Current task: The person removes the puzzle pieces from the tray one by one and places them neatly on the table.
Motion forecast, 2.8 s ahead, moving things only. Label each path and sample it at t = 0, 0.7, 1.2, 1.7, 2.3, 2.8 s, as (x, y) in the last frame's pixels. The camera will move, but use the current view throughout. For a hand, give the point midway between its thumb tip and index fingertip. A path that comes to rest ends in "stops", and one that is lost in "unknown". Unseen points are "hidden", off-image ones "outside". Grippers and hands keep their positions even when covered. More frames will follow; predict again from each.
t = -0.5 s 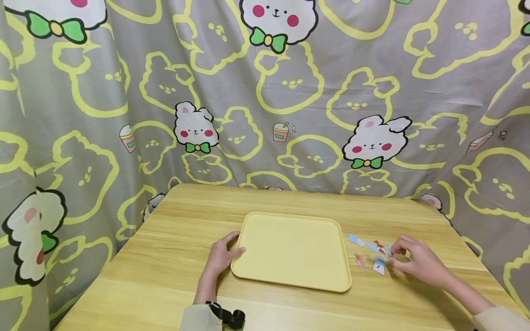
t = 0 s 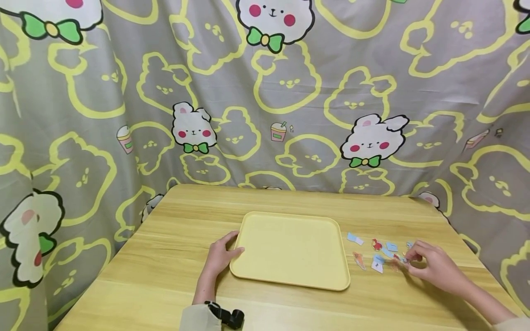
light blue puzzle piece with red markings: (402, 258) (418, 267) (422, 271) (423, 272) (423, 272) hidden
right hand: (410, 267) (430, 277) (434, 281) stops

